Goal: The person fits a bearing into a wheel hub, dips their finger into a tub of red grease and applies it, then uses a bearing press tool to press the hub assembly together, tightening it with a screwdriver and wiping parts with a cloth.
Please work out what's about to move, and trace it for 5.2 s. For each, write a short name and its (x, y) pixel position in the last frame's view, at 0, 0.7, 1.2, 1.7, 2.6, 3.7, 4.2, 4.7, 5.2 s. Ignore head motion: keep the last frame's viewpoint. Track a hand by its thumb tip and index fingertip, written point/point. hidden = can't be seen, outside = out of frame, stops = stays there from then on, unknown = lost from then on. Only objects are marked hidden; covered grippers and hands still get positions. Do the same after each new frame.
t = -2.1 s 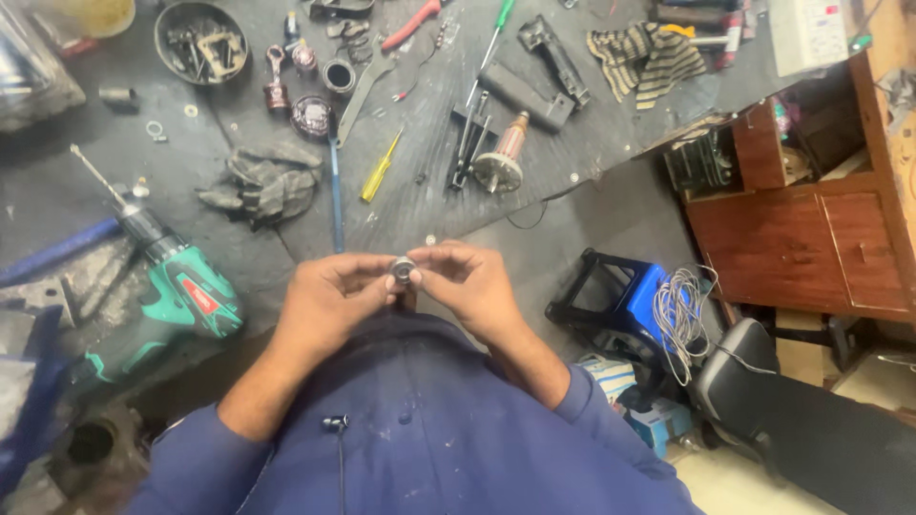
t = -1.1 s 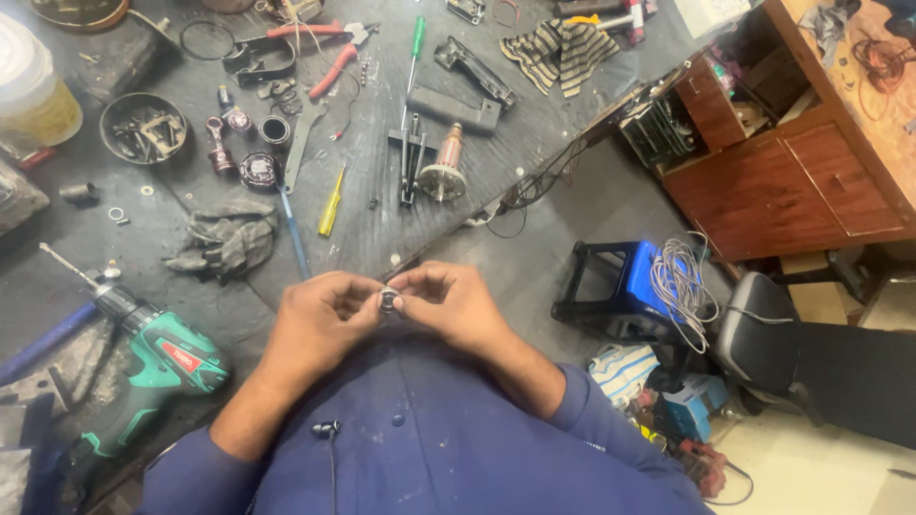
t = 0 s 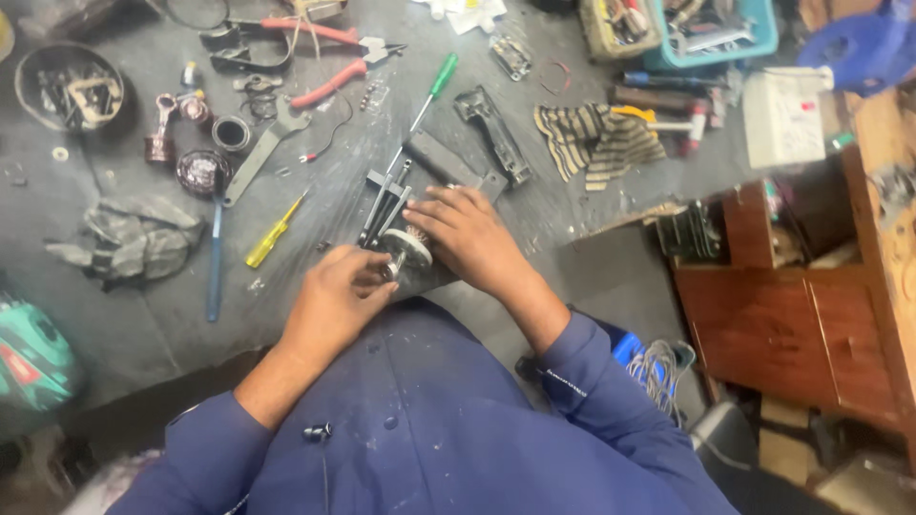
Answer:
small steel ball bearing: (389, 269) (321, 318) (203, 403) (208, 365) outside outside outside outside outside
copper motor armature with fan: (417, 236) (349, 301) (253, 372) (190, 382) outside outside outside outside outside
left hand: (397, 282)/(392, 250) (323, 345)/(315, 306) (228, 425)/(198, 392) (50, 426)/(83, 415) outside outside outside outside outside
right hand: (430, 245)/(406, 211) (371, 316)/(333, 281) (285, 374)/(242, 347) (207, 404)/(192, 368) outside unknown

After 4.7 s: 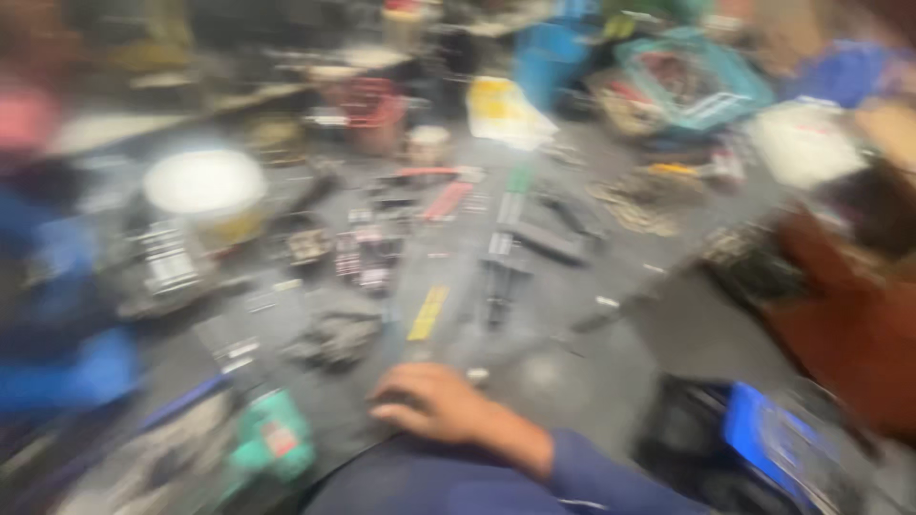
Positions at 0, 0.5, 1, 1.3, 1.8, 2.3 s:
square metal plate with holes: (145, 452) (145, 452) (145, 452) (154, 396) outside outside
left hand: (142, 512)/(153, 464) outside outside outside outside outside
right hand: (386, 417)/(382, 401) (332, 431)/(327, 417) (232, 414)/(198, 416) (233, 371)/(222, 374) (199, 467)/(198, 467) (186, 510)/(93, 490)

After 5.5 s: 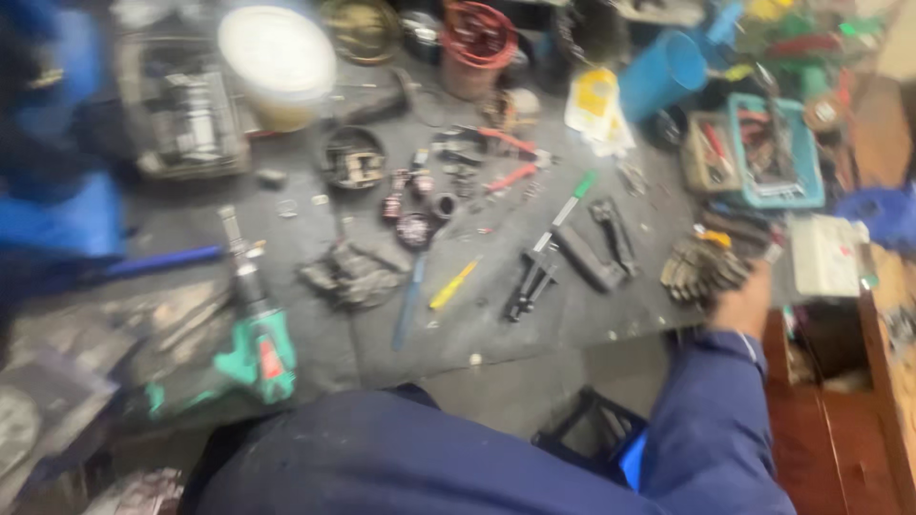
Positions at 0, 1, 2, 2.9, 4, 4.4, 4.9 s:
copper motor armature with fan: (11, 426) (147, 309) (196, 281) (224, 269) (166, 259) outside outside
red-faced mallet: (747, 257) outside (215, 431) hidden outside (349, 421) (252, 327)
striped cloth: (701, 270) hidden (684, 260) stops
left hand: (25, 417)/(28, 404) (84, 361)/(76, 359) (47, 381)/(51, 382) (61, 379)/(77, 368) outside/(15, 375) outside outside
right hand: (731, 267)/(744, 236) outside outside outside outside (319, 483)/(345, 460) (280, 379)/(254, 352)

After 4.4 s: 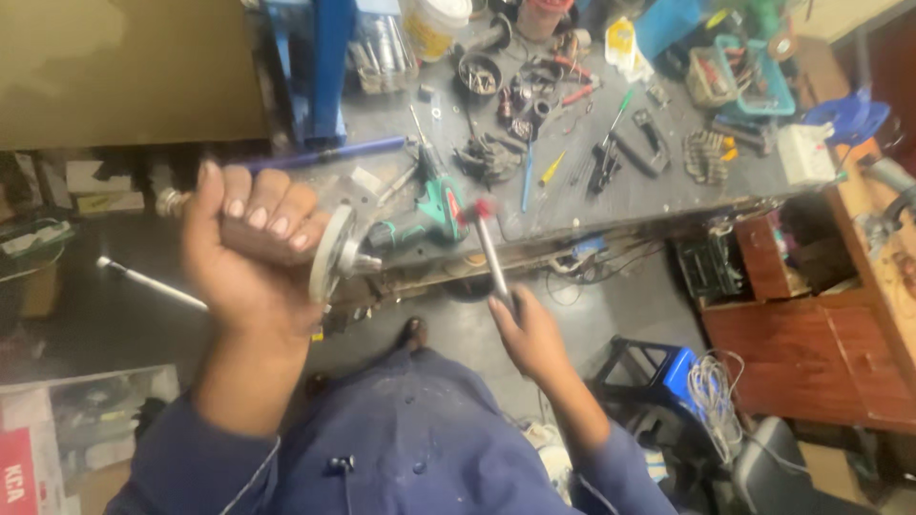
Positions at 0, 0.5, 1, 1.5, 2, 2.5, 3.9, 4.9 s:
small steel ball bearing: (348, 257) (457, 289) (569, 247) (607, 227) (601, 194) hidden (713, 133) (713, 133)
copper motor armature with fan: (272, 237) (361, 279) (474, 257) (517, 244) (514, 210) (517, 196) (708, 118) (708, 118)
red-faced mallet: (495, 269) (448, 170) (427, 199) stops
smooth black plastic handle half: (638, 154) (638, 154) (638, 154) (638, 154) (638, 154) (638, 154) (638, 154) (664, 119)
hollow black plastic handle half: (651, 136) (651, 136) (651, 136) (651, 136) (651, 136) (651, 136) (651, 128) (688, 106)
left hand: (206, 168)/(236, 228) (326, 207)/(346, 262) (464, 203)/(478, 230) (513, 191)/(524, 216) (522, 147)/(528, 172) (536, 144)/(536, 158) (612, 183)/(616, 167) (633, 144)/(625, 135)
right hand: (491, 301)/(500, 293) (483, 193)/(474, 164) (537, 282)/(547, 244) (574, 259)/(585, 229) (591, 209)/(580, 228) (601, 200)/(587, 206) (634, 167)/(644, 140) (647, 152)/(660, 114)

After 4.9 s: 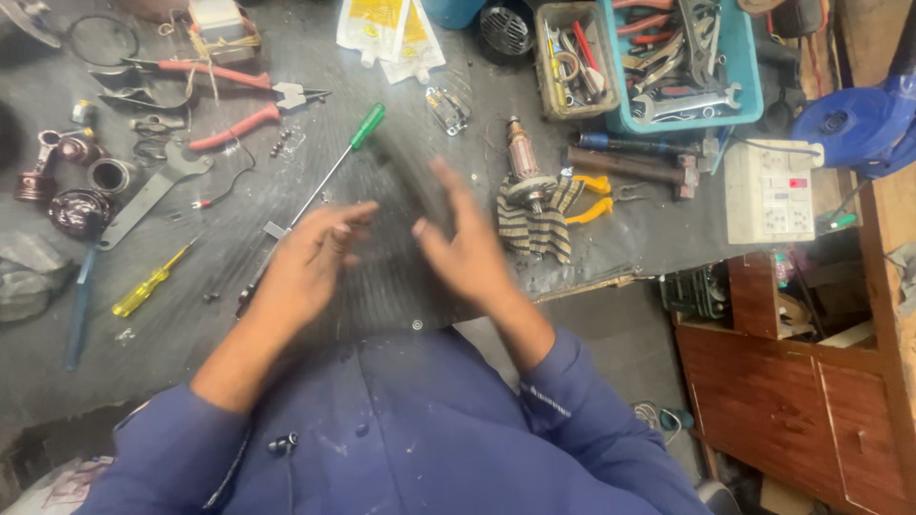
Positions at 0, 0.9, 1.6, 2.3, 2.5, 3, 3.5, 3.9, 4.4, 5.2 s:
smooth black plastic handle half: (415, 179) (465, 83) (477, 111) stops
hollow black plastic handle half: (437, 164) (482, 72) (493, 103) stops
small trigger switch: (445, 109) (445, 109) (443, 138) (419, 252) (423, 239) (417, 242) (417, 242) (417, 242) (417, 242) (424, 240)
blue toothbrush: (80, 308) (80, 308) (93, 278) outside outside (56, 353) (5, 381) (30, 350) (54, 401) (231, 303)
crumpled grey rag: (29, 276) (29, 276) (29, 276) (29, 276) (29, 276) (29, 276) (29, 276) outside (7, 284) (12, 289)
left hand: (359, 222)/(367, 196) (277, 266)/(276, 249) (99, 308)/(61, 304) (22, 295)/outside (18, 319)/(4, 313) (59, 406)/(56, 394) (26, 381)/(59, 373) (70, 358)/(62, 350) (76, 430)/(69, 418) (211, 330)/(216, 304)
right hand: (419, 220)/(444, 154) (447, 119)/(463, 80) (451, 153)/(458, 106) (418, 259)/(417, 215) (419, 244)/(425, 199) (281, 316)/(246, 286) (160, 303)/(135, 270) (37, 327)/(16, 300) (120, 331)/(55, 306) (436, 273)/(429, 218)

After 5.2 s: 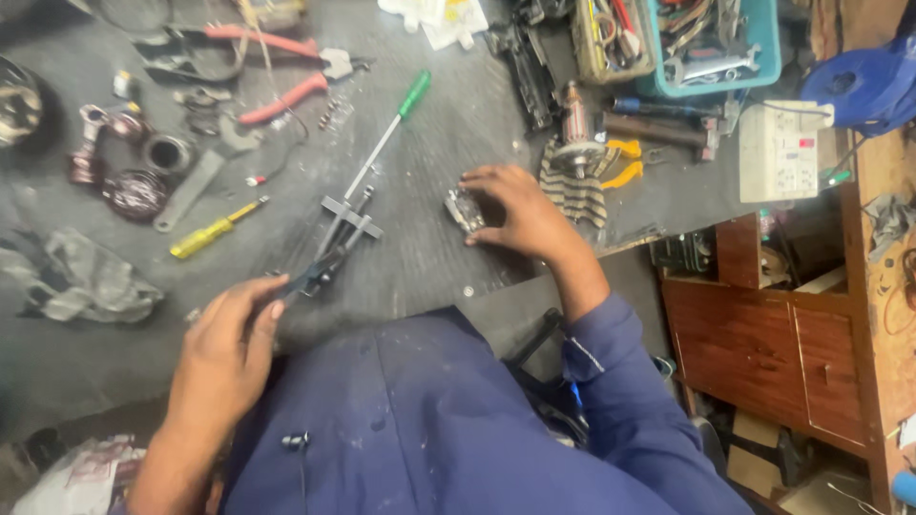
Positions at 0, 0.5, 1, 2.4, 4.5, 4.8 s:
small trigger switch: (465, 210) (421, 245) (426, 244) (414, 247) (446, 230) (432, 236)
blue toothbrush: (303, 280) (336, 253) (354, 203) (373, 265) outside (312, 192)
left hand: (275, 307)/(276, 281) (374, 273)/(361, 242) (369, 240)/(373, 235) (344, 289)/(361, 261) outside (292, 233)/(291, 199)
right hand: (472, 241)/(466, 188) (422, 281)/(428, 202) (444, 281)/(418, 202) (428, 279)/(414, 208) (455, 264)/(448, 198) (445, 270)/(434, 197)

